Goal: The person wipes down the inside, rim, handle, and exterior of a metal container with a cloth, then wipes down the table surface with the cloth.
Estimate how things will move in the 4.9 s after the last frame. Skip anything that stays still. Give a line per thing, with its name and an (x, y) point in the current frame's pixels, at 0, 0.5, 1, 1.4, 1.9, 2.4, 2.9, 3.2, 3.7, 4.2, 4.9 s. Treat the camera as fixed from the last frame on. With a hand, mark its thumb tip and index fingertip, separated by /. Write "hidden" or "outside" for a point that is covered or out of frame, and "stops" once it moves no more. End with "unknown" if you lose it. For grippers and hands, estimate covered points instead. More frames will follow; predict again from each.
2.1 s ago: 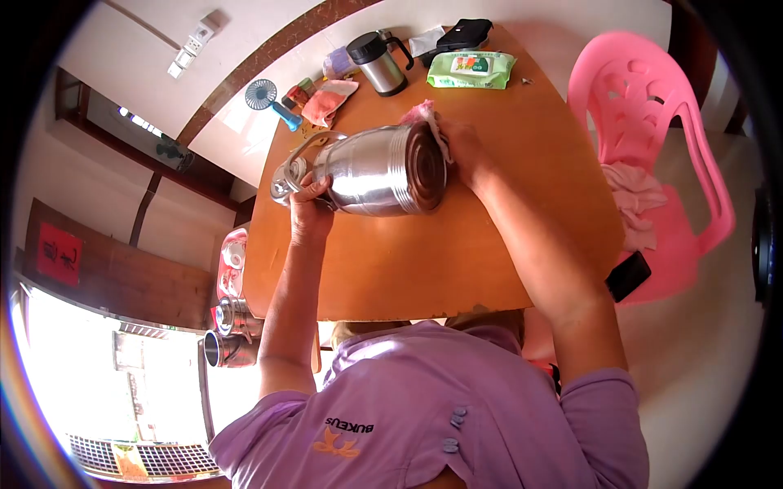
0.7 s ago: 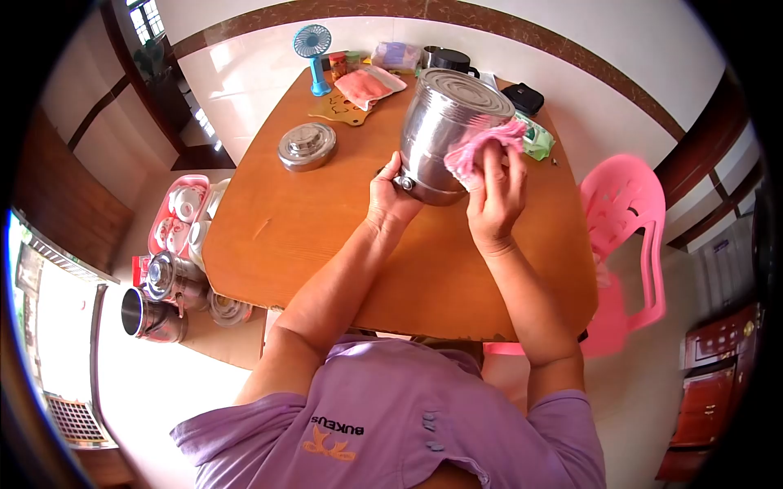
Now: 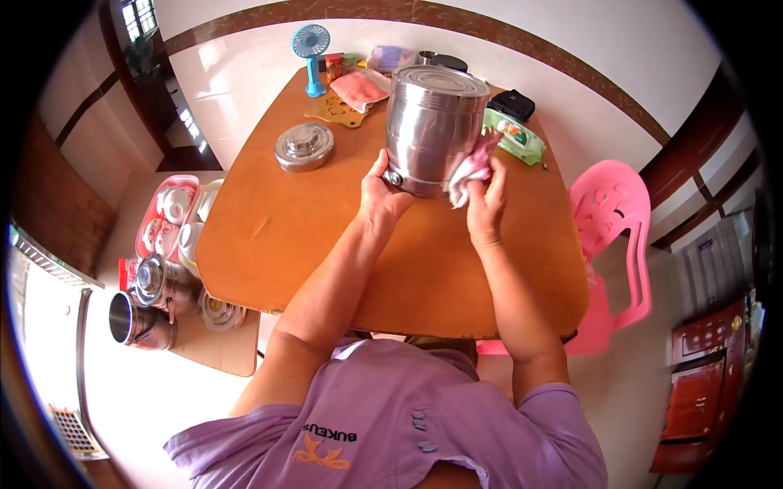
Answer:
large stainless steel container with bail handle: (434, 131) (463, 165) (440, 154) (442, 155) (455, 175) (448, 152) (449, 147) (445, 142) (432, 136) (442, 150) (465, 167)
pink and white cloth: (472, 169) (509, 193) (506, 170) (504, 146) (517, 144) (518, 153) (516, 149) (511, 147) (479, 147) (480, 146) (471, 145)
left hand: (382, 148)/(406, 140) (408, 163)/(425, 160) (381, 154)/(395, 147) (389, 154)/(403, 149) (407, 158)/(422, 154) (388, 154)/(399, 150) (390, 148)/(398, 144) (393, 146)/(398, 140) (391, 145)/(389, 139) (410, 151)/(402, 141) (428, 154)/(424, 159)
right hand: (472, 171)/(482, 157) (518, 165)/(505, 162) (506, 163)/(496, 152) (517, 162)/(513, 154) (526, 162)/(525, 146) (526, 156)/(518, 140) (509, 159)/(519, 143) (486, 162)/(522, 144) (455, 178)/(489, 143) (469, 174)/(479, 148) (451, 187)/(454, 158)

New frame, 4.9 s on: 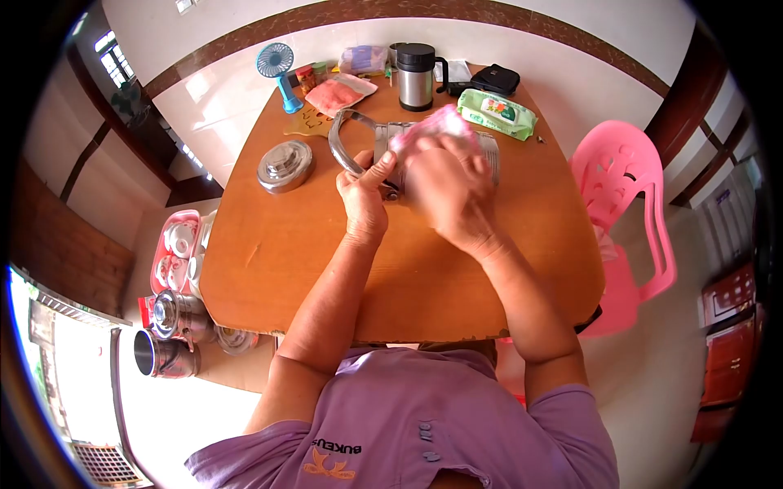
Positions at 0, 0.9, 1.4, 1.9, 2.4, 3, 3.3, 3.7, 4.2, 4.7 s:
large stainless steel container with bail handle: (434, 159) (429, 176) (438, 171) (418, 175) (422, 176) (430, 181) (428, 180) (429, 175) (433, 168) (431, 167)
pink and white cloth: (432, 134) (463, 151) (475, 143) (403, 139) (390, 128) (389, 131) (399, 149) (448, 248) (540, 187) (499, 175)
left hand: (390, 154)/(389, 159) (380, 159)/(382, 161) (389, 154)/(387, 169) (380, 174)/(384, 178) (389, 178)/(390, 181) (397, 183)/(394, 187) (393, 181)/(392, 184) (386, 177)/(388, 177) (383, 170)/(384, 173) (381, 172)/(380, 186)
right hand: (420, 184)/(416, 153) (474, 152)/(470, 136) (485, 141)/(478, 127) (417, 152)/(403, 121) (375, 126)/(384, 132) (384, 132)/(387, 127) (405, 173)/(389, 149) (457, 264)/(449, 236) (540, 186)/(541, 169) (497, 162)/(489, 159)

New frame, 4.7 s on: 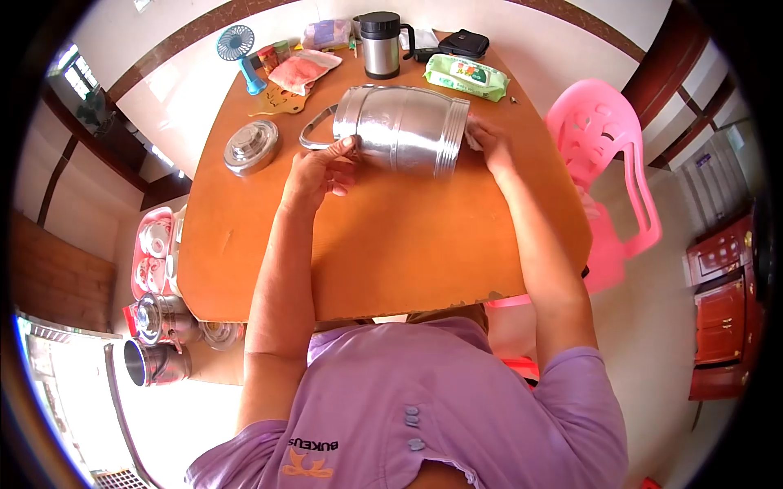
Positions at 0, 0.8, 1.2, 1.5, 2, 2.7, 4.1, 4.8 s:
large stainless steel container with bail handle: (401, 130) (406, 134) (402, 136) (397, 143) (406, 144) (411, 138) (424, 153) (429, 160)
pink and white cloth: (473, 136) (475, 133) (471, 129) (458, 114) (444, 113) (404, 92) (407, 98) (387, 97)
left hand: (349, 139)/(349, 154) (350, 141)/(341, 174) (335, 127)/(321, 130) (363, 149)/(345, 127) (384, 166)/(370, 144) (400, 172)/(384, 143) (400, 159)/(392, 150) (399, 162)/(394, 155)
right hand: (470, 123)/(461, 120) (482, 114)/(461, 105) (478, 113)/(459, 108) (471, 114)/(456, 113) (426, 142)/(438, 96) (410, 95)/(420, 84) (393, 93)/(390, 96) (374, 87)/(361, 98)

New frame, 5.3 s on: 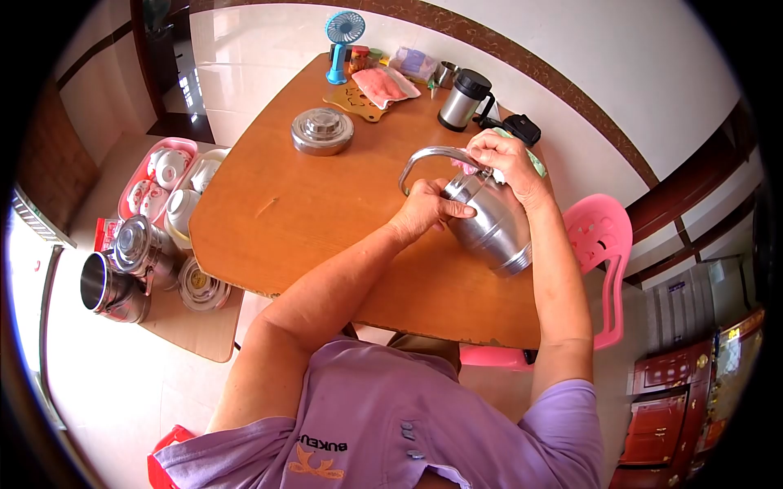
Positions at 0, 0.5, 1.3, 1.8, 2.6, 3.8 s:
pink and white cloth: (482, 161) (481, 165) (473, 174) (476, 171) (460, 177) (462, 159)
left hand: (472, 212)/(462, 202) (459, 181)/(447, 160) (460, 177)/(455, 173) (466, 194)/(466, 193) (461, 178)/(455, 174) (465, 183)/(463, 180)
right hand: (473, 152)/(468, 158) (474, 151)/(468, 157) (463, 162)/(452, 155) (465, 148)/(457, 155) (468, 151)/(461, 153) (473, 157)/(465, 151)

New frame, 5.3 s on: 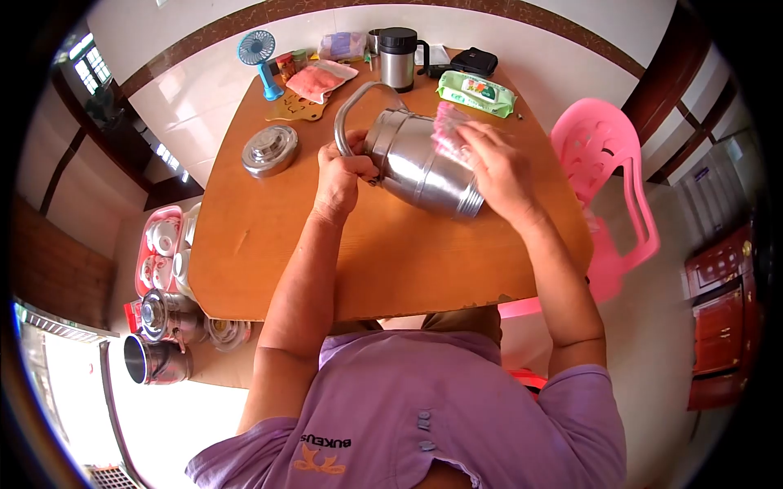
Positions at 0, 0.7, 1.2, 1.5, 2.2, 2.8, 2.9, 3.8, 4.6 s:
large stainless steel container with bail handle: (426, 164) (437, 154) (402, 135) (411, 163) (455, 223) (450, 235) (448, 231) (468, 218) (436, 168)
pink and white cloth: (451, 134) (410, 121) (306, 128) (373, 72) (487, 111) (397, 154) (397, 150) (541, 158) (484, 112)
left hand: (371, 171)/(380, 141) (385, 162)/(393, 161) (364, 138)/(351, 110) (395, 171)/(386, 153) (434, 192)/(439, 163) (437, 189)/(432, 174) (431, 185)/(429, 169) (423, 169)/(423, 161) (374, 141)/(364, 138)
right hand: (470, 148)/(465, 129) (423, 136)/(418, 112) (337, 150)/(315, 139) (389, 66)/(372, 51) (501, 113)/(493, 87) (422, 165)/(400, 151) (419, 154)/(398, 138) (542, 161)/(530, 150) (488, 116)/(469, 107)

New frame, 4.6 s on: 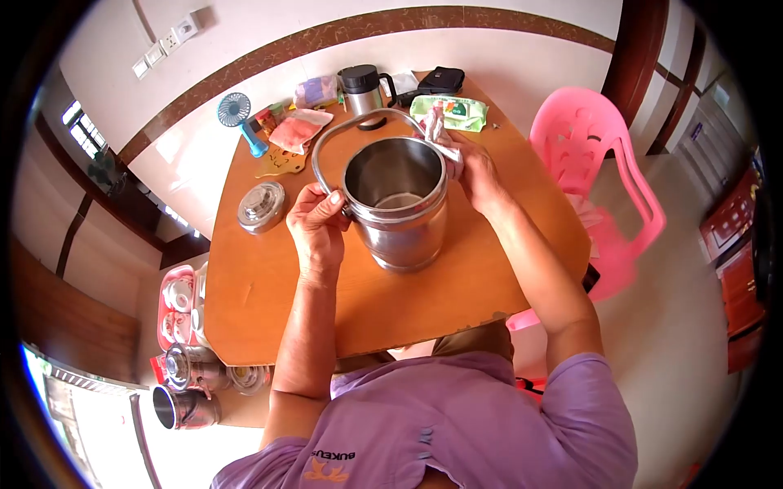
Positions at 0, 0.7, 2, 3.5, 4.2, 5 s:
large stainless steel container with bail handle: (399, 204) (401, 188) (413, 182) (399, 192) (406, 193) (385, 189)
pink and white cloth: (440, 137) (462, 159) (406, 181) (435, 167) (404, 201) (354, 199)
left hand: (335, 192)/(328, 189) (338, 182)/(349, 204) (398, 212)/(365, 151) (393, 218)/(369, 205) (392, 223)/(364, 207) (336, 182)/(347, 166)
right hand: (444, 141)/(427, 135) (466, 148)/(452, 141) (403, 224)/(400, 213) (463, 169)/(438, 147) (408, 201)/(410, 185) (358, 198)/(373, 191)

